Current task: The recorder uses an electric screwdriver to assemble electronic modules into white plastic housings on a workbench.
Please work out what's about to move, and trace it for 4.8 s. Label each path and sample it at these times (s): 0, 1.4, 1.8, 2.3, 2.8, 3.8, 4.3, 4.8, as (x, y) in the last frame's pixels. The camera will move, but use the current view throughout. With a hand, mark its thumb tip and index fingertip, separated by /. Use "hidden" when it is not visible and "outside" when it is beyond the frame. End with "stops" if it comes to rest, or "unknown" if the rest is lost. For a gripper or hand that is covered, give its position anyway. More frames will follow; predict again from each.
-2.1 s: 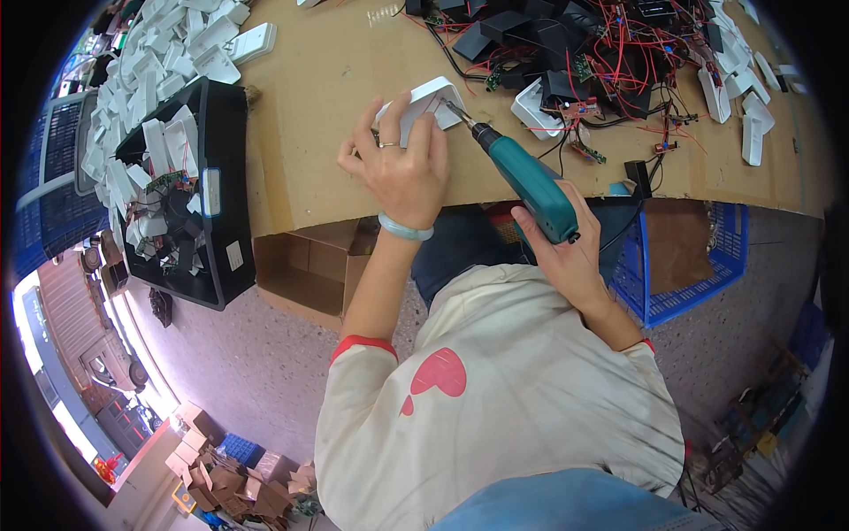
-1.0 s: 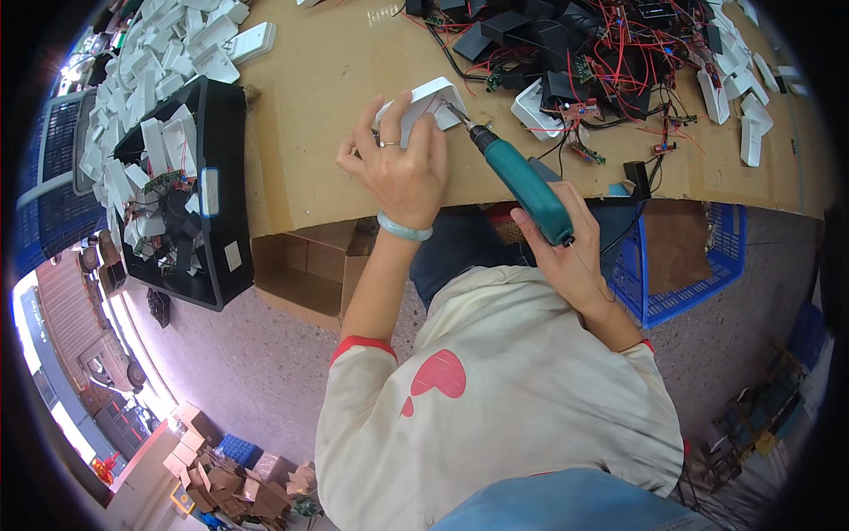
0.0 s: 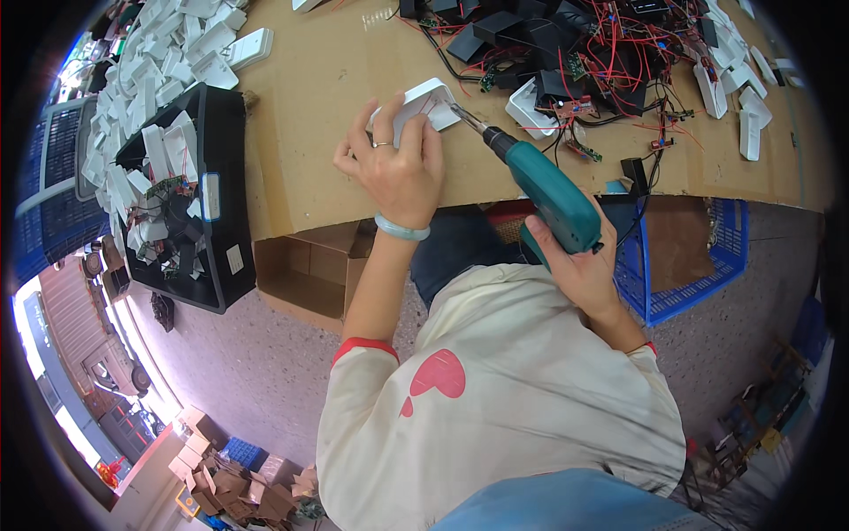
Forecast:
teal soldering gun: (550, 194) (630, 202) (769, 284) (765, 268) (750, 240) (731, 208) (725, 207) (701, 198)
white plastic housing: (419, 109) (115, 268) hidden hidden hidden hidden hidden hidden
white plastic housing: (249, 48) (249, 48) (249, 48) (249, 48) (249, 48) (356, 68) (405, 85) (401, 82)
black module with wired circuit board: (634, 175) (634, 175) (634, 175) (634, 175) (634, 175) (634, 175) (634, 175) (527, 161)
left hand: (424, 127)/(424, 125) (122, 272)/(113, 280) (542, 182)/(540, 133) (558, 147)/(571, 114) (432, 118)/(429, 96) (352, 62)/(348, 56) (383, 88)/(400, 61) (404, 72)/(393, 65)
right hand: (531, 220)/(545, 198) (585, 222)/(600, 190) (736, 258)/(750, 244) (731, 248)/(742, 231) (708, 224)/(720, 204) (683, 200)/(696, 178) (675, 206)/(689, 182) (644, 204)/(660, 176)

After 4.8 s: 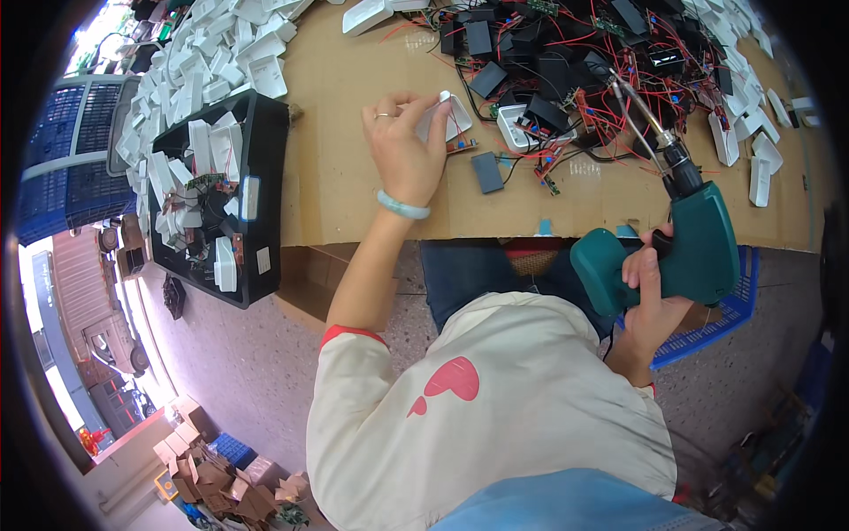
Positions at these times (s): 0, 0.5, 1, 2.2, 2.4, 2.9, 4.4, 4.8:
teal soldering gun: (700, 242) (628, 235) (592, 240) (547, 232) (538, 225) (525, 219) (515, 221) (513, 222)
white plastic housing: (446, 119) (446, 119) (436, 137) (419, 157) (424, 153) stops
black module with wired circuit board: (416, 184) (411, 190) (365, 182) (352, 201) stops
left hand: (441, 109)/(431, 101) (391, 148)/(403, 153) (430, 143)/(427, 135) (435, 163)/(429, 164) (436, 157)/(429, 157) stops
right hand: (647, 246)/(664, 220) (579, 256)/(593, 226) (552, 267)/(564, 237) (526, 258)/(534, 237) (518, 248)/(532, 231) (508, 240)/(522, 223) (502, 244)/(519, 230) (503, 244)/(518, 231)

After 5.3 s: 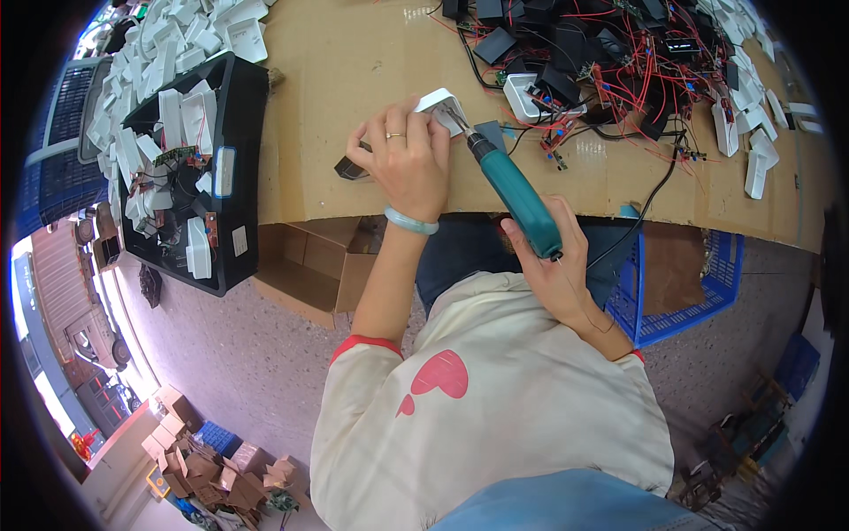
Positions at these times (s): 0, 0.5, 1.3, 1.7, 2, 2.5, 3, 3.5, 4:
teal soldering gun: (519, 202) (560, 219) (574, 233) (574, 237) (578, 246) (550, 240) (528, 218) (521, 215) (517, 215)
white plastic housing: (430, 117) (431, 117) (429, 123) (428, 117) (424, 141) (420, 138) stops
left hand: (432, 122)/(426, 120) (433, 122)/(427, 119) (447, 153)/(445, 144) (428, 132)/(425, 127) (420, 151)/(414, 143) (432, 155)/(428, 157) (431, 147)/(426, 146) stops
right hand: (507, 224)/(524, 205) (531, 243)/(546, 219) (541, 255)/(550, 229) (538, 261)/(551, 236) (542, 266)/(555, 242) (527, 262)/(539, 239) (514, 243)/(528, 217) (510, 238)/(523, 212) (509, 237)/(525, 222)

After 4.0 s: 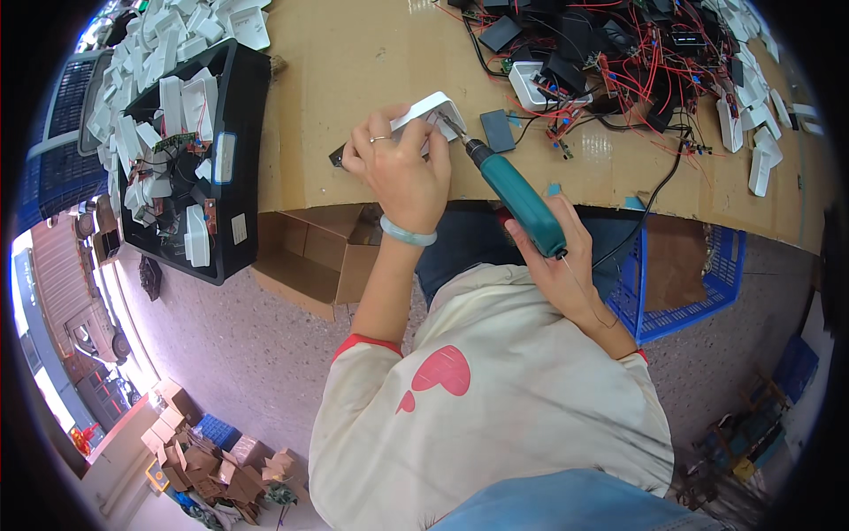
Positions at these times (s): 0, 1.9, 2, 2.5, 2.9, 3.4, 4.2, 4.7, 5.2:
teal soldering gun: (521, 203) (542, 212) (560, 221) (612, 214) (611, 212) (630, 207) (633, 202) (645, 200) (666, 202)
white plastic housing: (423, 122) (422, 123) (422, 121) (338, 123) (84, 222) hidden hidden hidden hidden
white housing with plug prongs: hidden hidden hidden hidden outside outside outside outside (429, 7)
left hand: (434, 132)/(430, 133) (432, 136)/(430, 133) (432, 136)/(429, 132) (332, 131)/(321, 131) (95, 221)/(92, 214) (207, 124)/(160, 108) (144, 101)/(110, 95) outside outside
right hand: (513, 226)/(529, 211) (525, 237)/(539, 213) (535, 246)/(549, 220) (571, 241)/(583, 214) (577, 233)/(592, 205) (594, 229)/(603, 211) (594, 221)/(610, 198) (607, 210)/(620, 193) (618, 214)/(634, 192)

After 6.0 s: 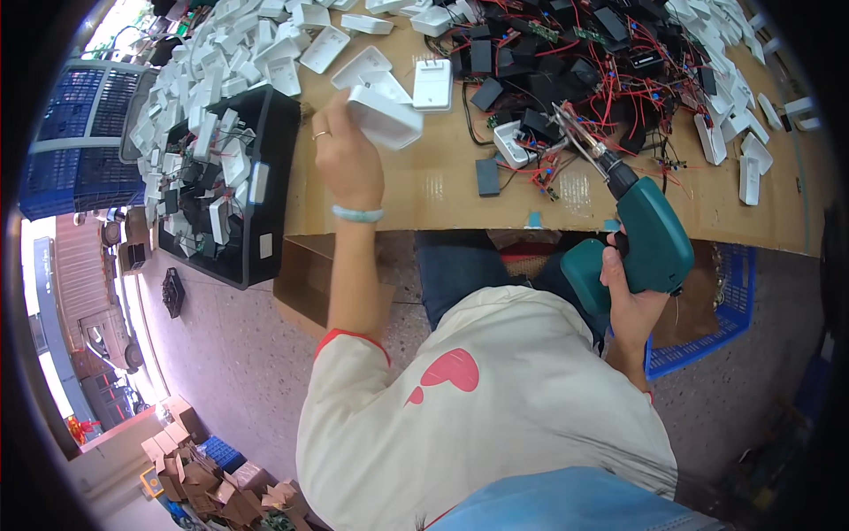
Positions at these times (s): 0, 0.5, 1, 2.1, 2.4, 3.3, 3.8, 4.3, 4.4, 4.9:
teal soldering gun: (653, 234) (660, 240) (672, 245) (628, 254) (592, 255) (524, 252) (504, 235) stops
white plastic housing: (385, 118) (471, 156) (454, 145) (454, 145) (454, 145) (405, 167) stops
left hand: (350, 114)/(353, 105) (467, 149)/(481, 117) (533, 146)/(535, 136) (423, 158)/(426, 149) (434, 148)/(433, 145) (422, 177)/(419, 178) (422, 171)/(419, 172) unknown
right hand: (607, 250)/(624, 222) (612, 253)/(631, 229) (623, 257)/(641, 235) (583, 271)/(599, 243) (557, 276)/(569, 249) (510, 270)/(517, 245) (491, 254)/(505, 234) stops

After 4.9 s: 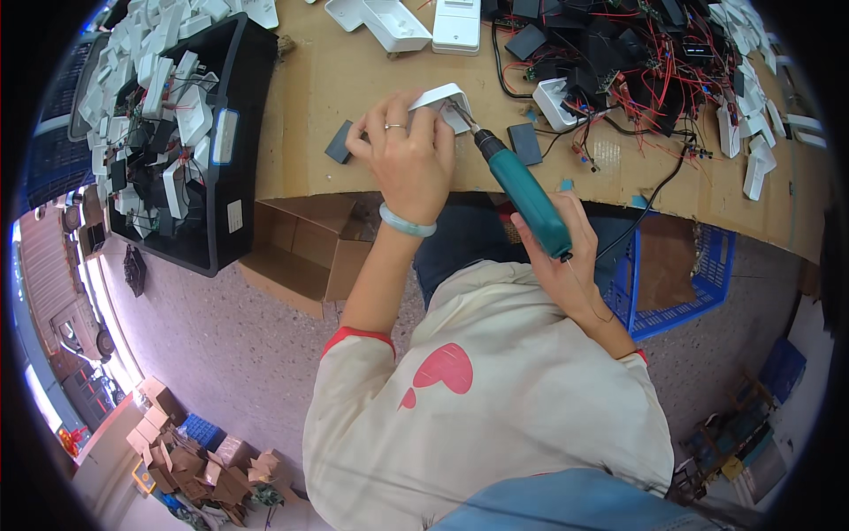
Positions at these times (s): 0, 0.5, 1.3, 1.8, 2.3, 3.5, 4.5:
teal soldering gun: (529, 202) (526, 201) (524, 206) (526, 206) (523, 206) (624, 228) (548, 213)
right hand: (518, 218)/(534, 202) (518, 218)/(533, 197) (519, 224)/(532, 201) (519, 222)/(533, 201) (519, 223)/(531, 202) (576, 240)/(590, 216) (529, 233)/(544, 207)

